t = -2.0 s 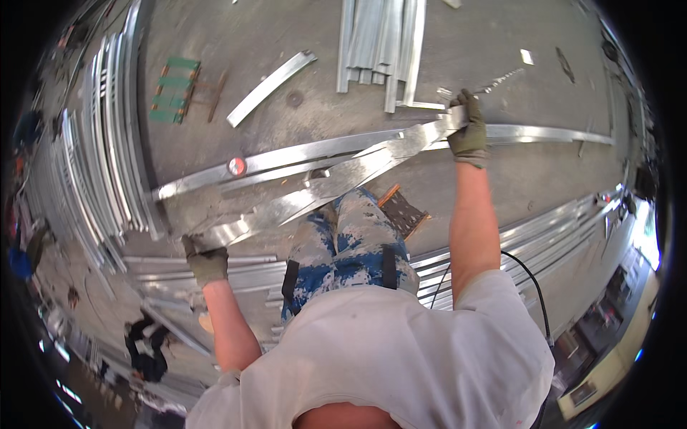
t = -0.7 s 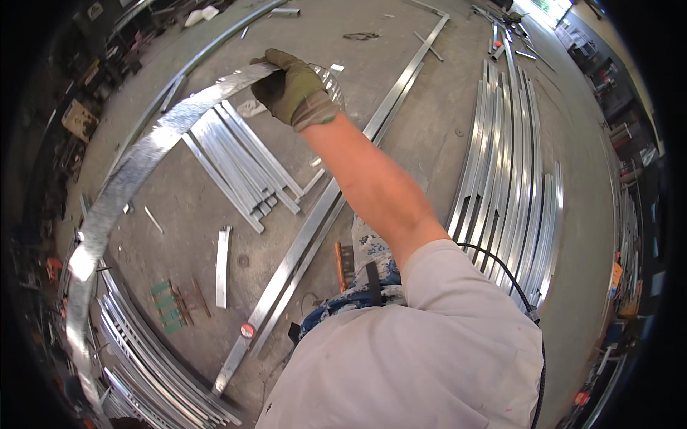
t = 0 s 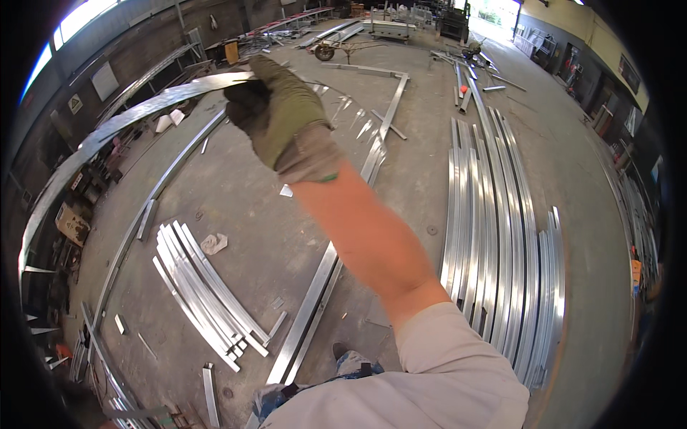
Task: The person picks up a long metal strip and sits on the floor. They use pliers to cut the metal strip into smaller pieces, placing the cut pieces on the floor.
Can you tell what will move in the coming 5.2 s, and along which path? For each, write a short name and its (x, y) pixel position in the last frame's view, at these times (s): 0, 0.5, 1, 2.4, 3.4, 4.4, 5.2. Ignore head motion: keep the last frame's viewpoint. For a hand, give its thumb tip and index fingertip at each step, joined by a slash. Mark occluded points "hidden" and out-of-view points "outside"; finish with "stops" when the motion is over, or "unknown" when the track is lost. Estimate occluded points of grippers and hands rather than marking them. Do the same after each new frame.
long serrated metal strip: (140, 112) (356, 75) (440, 80) (507, 95) (549, 105) (569, 119) (579, 119)
left hand: (58, 378)/(51, 361) (131, 222)/(137, 216) (292, 95)/(295, 102) (445, 76)/(447, 79) (499, 86)/(500, 88) (534, 100)/(535, 101) (546, 94)/(546, 97)
right hand: (261, 57)/(253, 68) (459, 64)/(454, 57) (540, 103)/(536, 101) (574, 127)/(575, 127) (593, 129)/(592, 129) (605, 148)/(604, 147) (602, 137)/(601, 138)

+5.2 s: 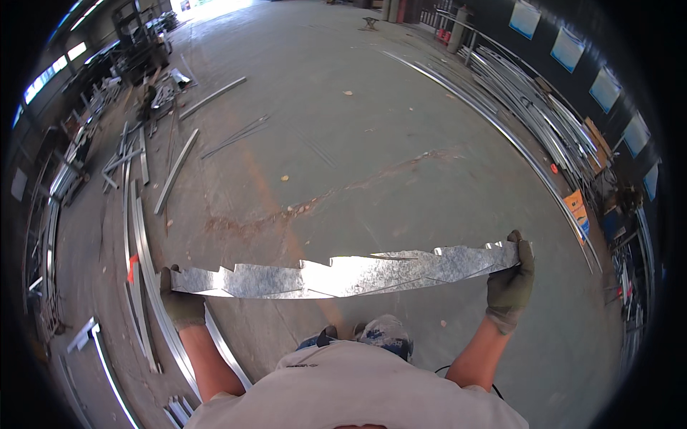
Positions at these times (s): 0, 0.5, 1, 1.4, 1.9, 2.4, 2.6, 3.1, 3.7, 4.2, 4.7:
long serrated metal strip: (354, 276) (401, 139) (405, 86) (401, 64) (402, 42) (397, 26) (395, 24) (390, 17) (377, 7) (372, 3) (363, 1)
left hand: (163, 271)/(174, 267) (214, 169)/(220, 171) (266, 108)/(274, 111) (299, 68)/(304, 71) (318, 47)/(322, 49) (332, 36)/(335, 37) (335, 31)/(338, 32) (339, 28)/(340, 30) (335, 20)/(337, 21) stops
right hand: (526, 246)/(519, 235) (505, 134)/(501, 131) (486, 80)/(484, 81) (477, 68)/(477, 69) (462, 43)/(460, 45) (448, 23)/(446, 24) (444, 21)/(442, 22) (424, 9)/(423, 11) outside outside outside

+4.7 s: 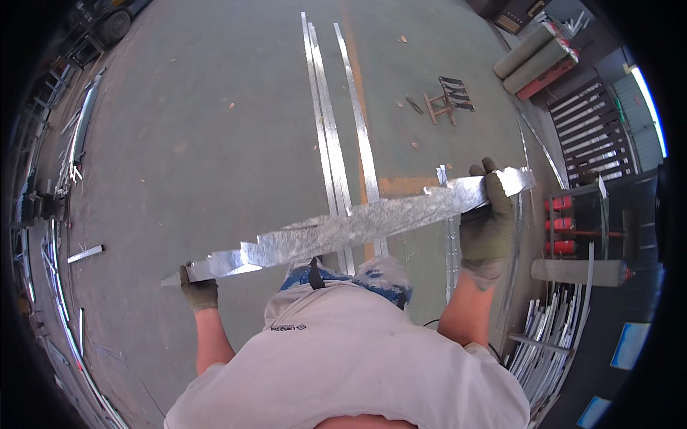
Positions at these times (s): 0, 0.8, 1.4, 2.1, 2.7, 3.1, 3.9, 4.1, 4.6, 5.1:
long serrated metal strip: (349, 226) (405, 21) (388, 6) (399, 121) (400, 148) (389, 144) (372, 148) (369, 151) (366, 148) (360, 143)
left hand: (179, 267)/(186, 264) (225, 207)/(237, 201) (316, 143)/(322, 133) (407, 196)/(400, 190) (411, 206)/(407, 202) (398, 214)/(397, 211) (385, 226)/(383, 224) (382, 222)/(380, 219) (380, 199)/(380, 203) (374, 170)/(374, 177)
right hand: (494, 176)/(485, 161) outside outside (366, 25)/(358, 27) (366, 61)/(360, 63) (365, 84)/(360, 87) (359, 97)/(354, 98) (357, 97)/(353, 98) (351, 97)/(348, 100) (347, 100)/(343, 101)

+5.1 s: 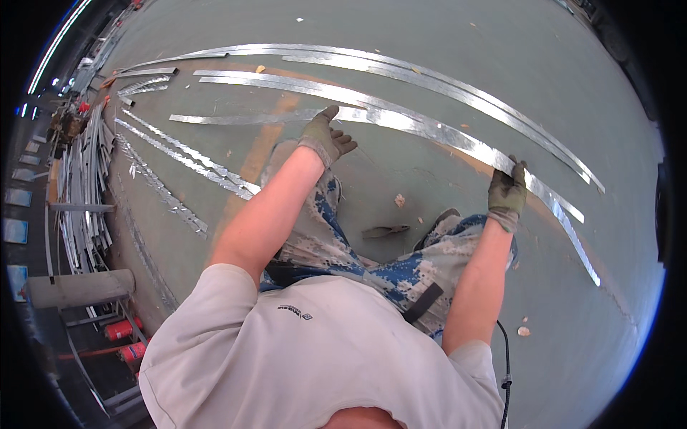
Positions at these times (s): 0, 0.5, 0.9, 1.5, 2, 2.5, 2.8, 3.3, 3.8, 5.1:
long serrated metal strip: (413, 125) (421, 132) (405, 121) (406, 119) (410, 123) (432, 136) (416, 128) (408, 131) (404, 135) (432, 148)
left hand: (336, 108)/(334, 124) (349, 100)/(356, 103) (355, 99)/(363, 100) (360, 100)/(366, 101) (353, 98)/(360, 100) (349, 100)/(353, 100) (363, 104)/(368, 102) (332, 117)/(334, 123) (292, 108)/(295, 119) (248, 94)/(250, 96)
right hand: (520, 169)/(521, 164) (518, 171)/(519, 166) (527, 175)/(523, 167) (525, 174)/(523, 166) (521, 171)/(520, 164) (514, 170)/(518, 166) (525, 179)/(522, 170) (534, 178)/(533, 170) (547, 188)/(548, 180) (523, 178)/(527, 172)

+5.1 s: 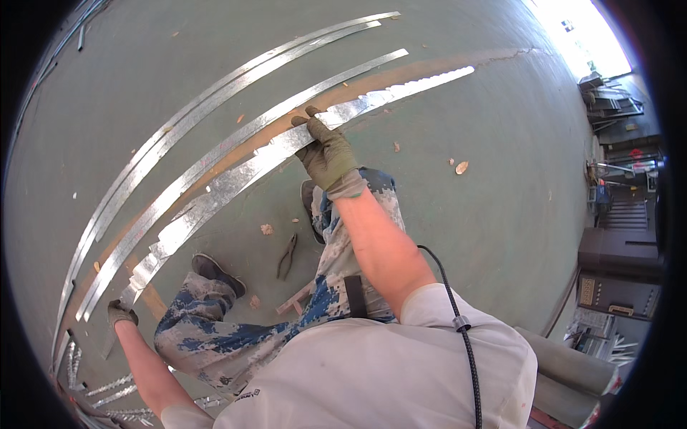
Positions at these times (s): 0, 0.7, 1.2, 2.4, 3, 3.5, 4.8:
long serrated metal strip: (236, 180) (242, 208) (232, 227) (190, 223) (190, 222) (145, 225) (198, 206)
left hand: (114, 299)/(116, 298) (70, 310)/(74, 305) (74, 344)/(74, 342) (53, 356)/(64, 364) (84, 341)/(87, 344) (52, 362)/(58, 357) (116, 295)/(131, 268)
right hand: (313, 119)/(313, 108) (346, 136)/(339, 124) (351, 130)/(330, 126) (375, 113)/(342, 95) (349, 94)/(340, 89) (342, 100)/(336, 93) (394, 40)/(389, 36)

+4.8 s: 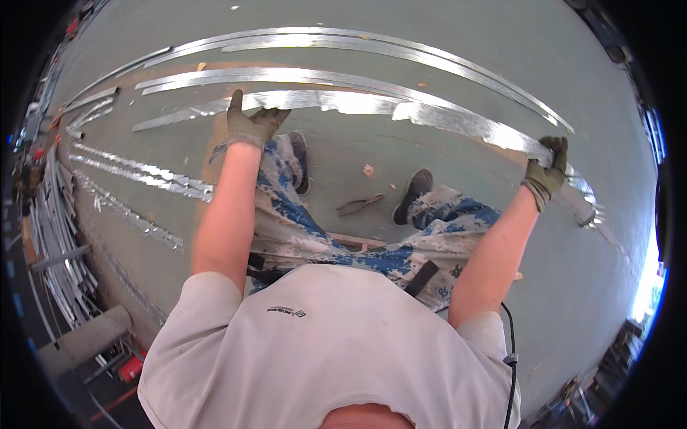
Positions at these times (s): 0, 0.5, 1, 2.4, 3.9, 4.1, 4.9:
long serrated metal strip: (386, 106) (394, 102) (394, 106) (395, 115) (397, 117) (396, 110) (389, 106)
dark metal pliers: (362, 204) (362, 204) (362, 204) (358, 215) (374, 200) (389, 181) (406, 168)
left hand: (239, 91)/(268, 90) (271, 96)/(305, 85) (321, 87)/(339, 78) (310, 82)/(320, 77) (315, 81)/(324, 77) (315, 80)/(323, 77) (320, 76)/(328, 74)
right hand: (564, 146)/(563, 141) (567, 141)/(565, 135) (560, 142)/(558, 135) (350, 216)/(353, 229) (371, 198)/(367, 201) (386, 178)/(379, 181) (395, 174)/(389, 177)

